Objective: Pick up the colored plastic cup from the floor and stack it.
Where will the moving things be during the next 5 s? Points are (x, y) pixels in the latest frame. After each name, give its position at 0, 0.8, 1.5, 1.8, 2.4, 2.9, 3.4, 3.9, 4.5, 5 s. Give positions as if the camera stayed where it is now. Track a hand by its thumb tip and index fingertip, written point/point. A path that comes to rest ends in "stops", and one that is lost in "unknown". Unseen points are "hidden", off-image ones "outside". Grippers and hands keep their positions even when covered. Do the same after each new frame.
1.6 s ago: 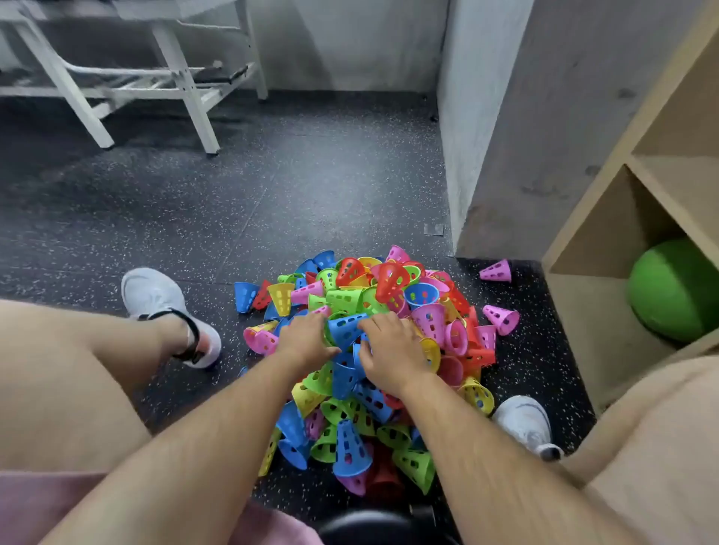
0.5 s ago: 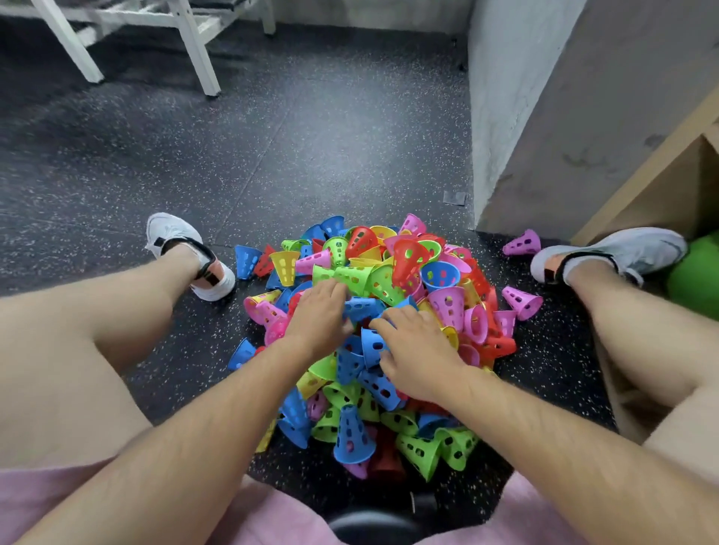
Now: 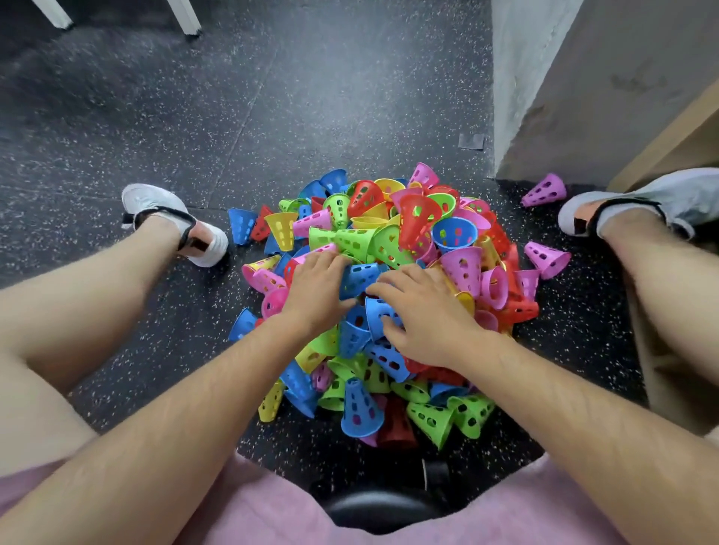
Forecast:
blue cup (base of nested stack): (359, 280) (324, 291) (318, 313) (316, 309) (312, 308) (304, 318) (319, 308) (337, 300) (341, 302) (329, 300)
blue perforated cup: hidden (401, 284) (378, 282) (372, 266) (316, 305) (306, 316) hidden hidden hidden hidden
blue perforated cup: hidden hidden (348, 319) (348, 319) (341, 309) (337, 302) (329, 282) (341, 298) (344, 300) hidden
blue perforated cup: hidden hidden hidden hidden (392, 292) (392, 292) (392, 292) (376, 293) (375, 266) (329, 295)
left hand: (358, 298)/(348, 260) (346, 296)/(321, 269) (335, 329)/(320, 282) (330, 329)/(320, 287) (344, 329)/(318, 282) (336, 333)/(305, 295) (351, 322)/(325, 281) (371, 320)/(339, 278) (375, 320)/(344, 277) (357, 322)/(337, 282)
right hand: (386, 318)/(372, 289) (336, 325)/(346, 285) (375, 321)/(371, 304) (382, 281)/(386, 278) (313, 325)/(319, 285) (339, 311)/(342, 306) (343, 296)/(344, 296) (373, 285)/(381, 273) (397, 272)/(399, 273) (334, 314)/(338, 295)

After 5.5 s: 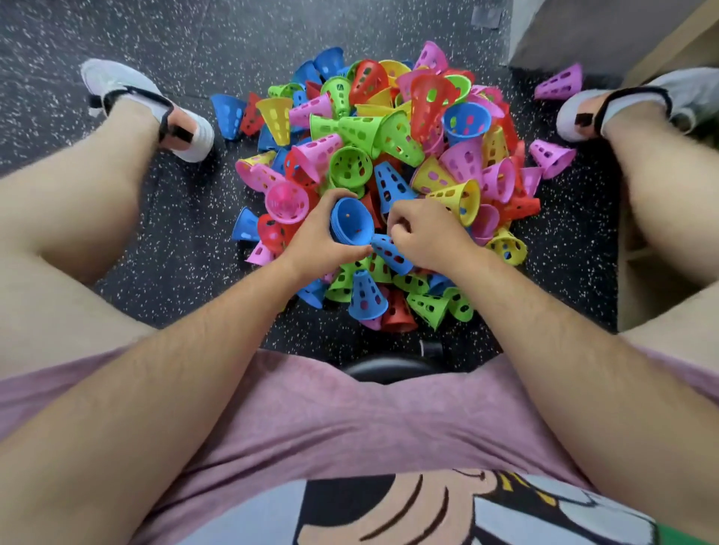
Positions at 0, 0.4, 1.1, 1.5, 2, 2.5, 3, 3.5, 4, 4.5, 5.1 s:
blue cup (base of nested stack): (352, 222) (343, 238) (327, 211) (336, 204) (356, 205) (396, 207) (387, 202) (373, 204) (385, 224) (382, 231) (359, 219)
blue perforated cup: (354, 221) (344, 236) (329, 208) (339, 200) hidden hidden hidden hidden hidden hidden hidden
blue perforated cup: (366, 296) (362, 294) (365, 262) (387, 193) (364, 201) (398, 206) (388, 201) hidden hidden hidden hidden
yellow perforated cup: (457, 201) (457, 201) (457, 201) (457, 201) (457, 201) (454, 195) (439, 156) (388, 184) (395, 217) (391, 225) hidden
red perforated cup: hidden (423, 234) (423, 234) (423, 234) (423, 234) (423, 234) (423, 234) (423, 234) (423, 234) (425, 219) (369, 208)
left hand: (370, 249)/(355, 203) (359, 266)/(347, 215) (347, 235)/(328, 194) (360, 228)/(338, 184) (377, 223)/(364, 183) (419, 231)/(400, 187) (413, 223)/(390, 181) (403, 219)/(378, 166) (417, 243)/(394, 196) (412, 249)/(389, 202) (388, 233)/(371, 195)
right hand: (401, 227)/(394, 236) (349, 308)/(385, 295) (358, 265)/(383, 252) (383, 204)/(387, 179) (361, 208)/(364, 169) (442, 192)/(472, 193) (446, 169)/(441, 168) (396, 202)/(384, 183) (439, 203)/(454, 210) (440, 202)/(439, 227) (377, 214)/(370, 200)

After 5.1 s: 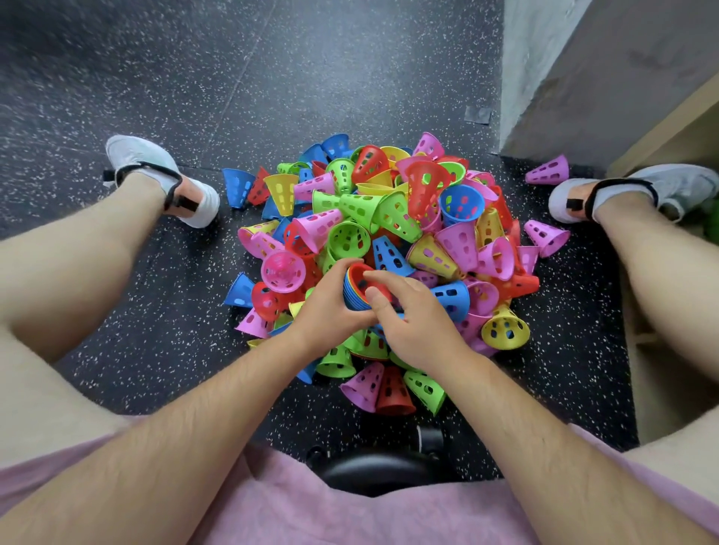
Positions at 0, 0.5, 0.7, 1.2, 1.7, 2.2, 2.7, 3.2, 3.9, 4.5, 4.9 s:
blue cup (base of nested stack): (354, 293) (366, 317) (368, 318) (359, 307) (348, 294) (357, 295) (351, 292) (353, 290) (340, 249) stops
red perforated cup: (365, 283) (376, 310) (377, 313) (368, 302) hidden hidden hidden hidden hidden hidden hidden
red perforated cup: hidden hidden hidden (416, 286) (363, 284) (367, 287) (361, 283) hidden hidden hidden hidden
blue perforated cup: (390, 256) (390, 256) (390, 256) (390, 256) (390, 256) (390, 256) (398, 259) (382, 262) (346, 235) stops
left hand: (384, 309)/(368, 270) (395, 339)/(376, 289) (395, 342)/(376, 292) (390, 330)/(368, 284) (378, 313)/(364, 275) (389, 316)/(368, 275) (385, 311)/(362, 271) (384, 308)/(365, 268) (370, 261)/(340, 218) (368, 269)/(344, 237) (368, 269)/(343, 235)
right hand: (373, 292)/(366, 276) (419, 314)/(432, 341) (407, 320)/(425, 348) (408, 297)/(407, 301) (367, 293)/(372, 284) (401, 305)/(388, 289) (405, 273)/(411, 254) (366, 265)/(385, 235) (356, 215)/(373, 183) (372, 224)/(385, 197) (362, 226)/(382, 204)

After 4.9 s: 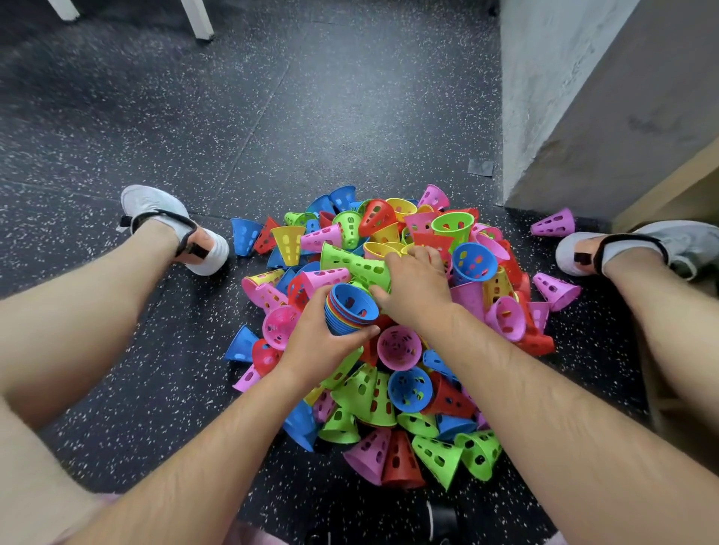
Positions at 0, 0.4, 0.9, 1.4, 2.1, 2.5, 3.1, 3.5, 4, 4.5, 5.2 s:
blue cup (base of nested stack): (346, 315) (345, 316) (349, 315) (349, 322) (348, 319) (336, 317) (323, 320) (332, 320) (333, 327) (313, 338) (309, 321)
green perforated cup: (372, 273) (369, 259) (358, 297) (356, 308) (356, 306) hidden hidden hidden hidden hidden hidden
green perforated cup: hidden (390, 307) (390, 307) (389, 314) (394, 279) (346, 303) (330, 308) (339, 307) hidden hidden hidden
green perforated cup: hidden hidden hidden hidden hidden hidden (359, 293) (373, 269) (344, 312) (322, 323) (318, 306)
green perforated cup: hidden hidden hidden hidden hidden hidden (341, 367) (341, 367) (341, 367) (352, 345) (379, 310)
left hand: (376, 331)/(350, 294) (374, 331)/(347, 292) (374, 342)/(353, 301) (385, 350)/(359, 297) (380, 336)/(354, 295) (368, 328)/(344, 293) (354, 336)/(325, 302) (364, 333)/(335, 298) (358, 345)/(340, 303) (346, 354)/(317, 319) (341, 338)/(312, 306)
right hand: (369, 283)/(389, 261) (388, 262)/(392, 238) (375, 308)/(369, 297) (400, 317)/(378, 289) (413, 288)/(413, 284) (363, 314)/(362, 300) (367, 296)/(369, 280) (359, 273)/(388, 254) (338, 316)/(349, 283) (346, 351)/(344, 317) (377, 320)/(390, 304)

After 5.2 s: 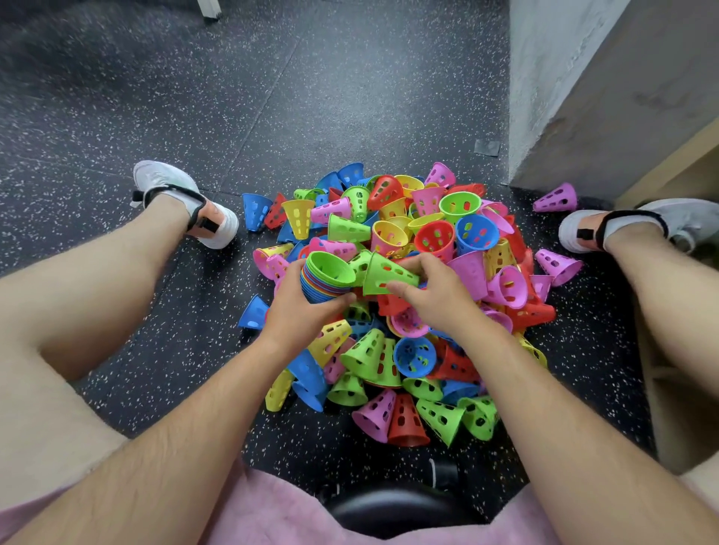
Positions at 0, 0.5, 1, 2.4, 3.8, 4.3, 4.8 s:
blue cup (base of nested stack): (322, 284) (366, 289) (362, 289) (355, 296) (366, 306) (369, 302) (383, 283)
green perforated cup: (330, 270) (376, 275) hidden hidden hidden hidden hidden
green perforated cup: (389, 275) (406, 238) (377, 264) (363, 285) hidden hidden hidden
red perforated cup: hidden hidden hidden (383, 263) (379, 292) hidden hidden
pink perforated cup: (409, 321) (409, 321) (409, 321) (409, 321) (427, 279) (393, 280) (398, 268)
left hand: (352, 300)/(325, 271) (391, 309)/(368, 272) (380, 316)/(364, 276) (382, 314)/(360, 276) (393, 325)/(371, 289) (393, 321)/(374, 283) (411, 303)/(387, 265)
right hand: (387, 284)/(399, 270) (406, 245)/(420, 203) (376, 278)/(390, 244) (400, 267)/(396, 263) (404, 290)/(437, 268) (390, 285)/(402, 255) (431, 274)/(425, 260)

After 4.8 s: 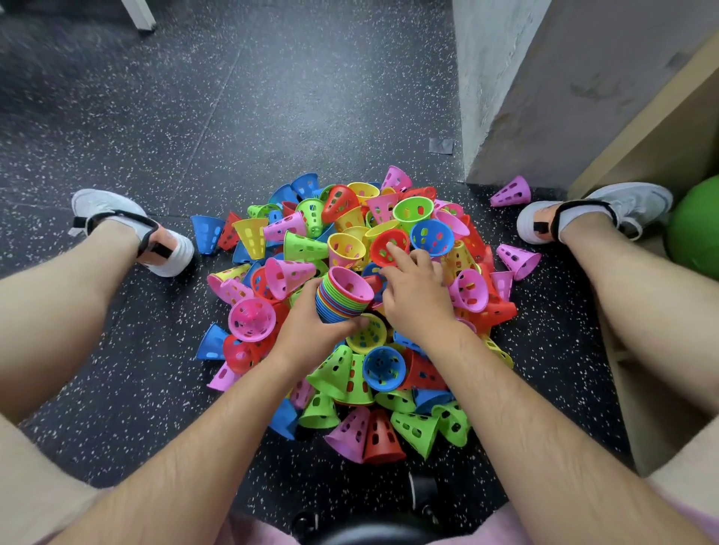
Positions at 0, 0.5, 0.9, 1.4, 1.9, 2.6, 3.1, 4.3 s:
blue cup (base of nested stack): (338, 302) (335, 305) (338, 306) (357, 293) (394, 290) (379, 297) (379, 303) (364, 313)
red cup nested in pink cup: (390, 247) (396, 245) (379, 239) (368, 275) (407, 273) (389, 282) hidden hidden
blue perforated cup: (431, 238) (431, 238) (431, 238) (431, 238) (442, 238) (400, 266) (395, 287) hidden
pink perforated cup: hidden hidden hidden hidden hidden (416, 304) (422, 296) (373, 293)
left hand: (368, 320)/(341, 282) (366, 322)/(338, 284) (367, 323)/(340, 285) (386, 312)/(360, 281) (422, 310)/(399, 276) (409, 315)/(380, 285) (408, 323)/(381, 292) (393, 337)/(363, 294)
right hand: (388, 286)/(382, 271) (395, 271)/(390, 262) (395, 249)/(389, 244) (386, 268)/(378, 268) (425, 258)/(417, 257) (419, 261)/(410, 253) (428, 286)/(424, 265) (394, 300)/(389, 286)

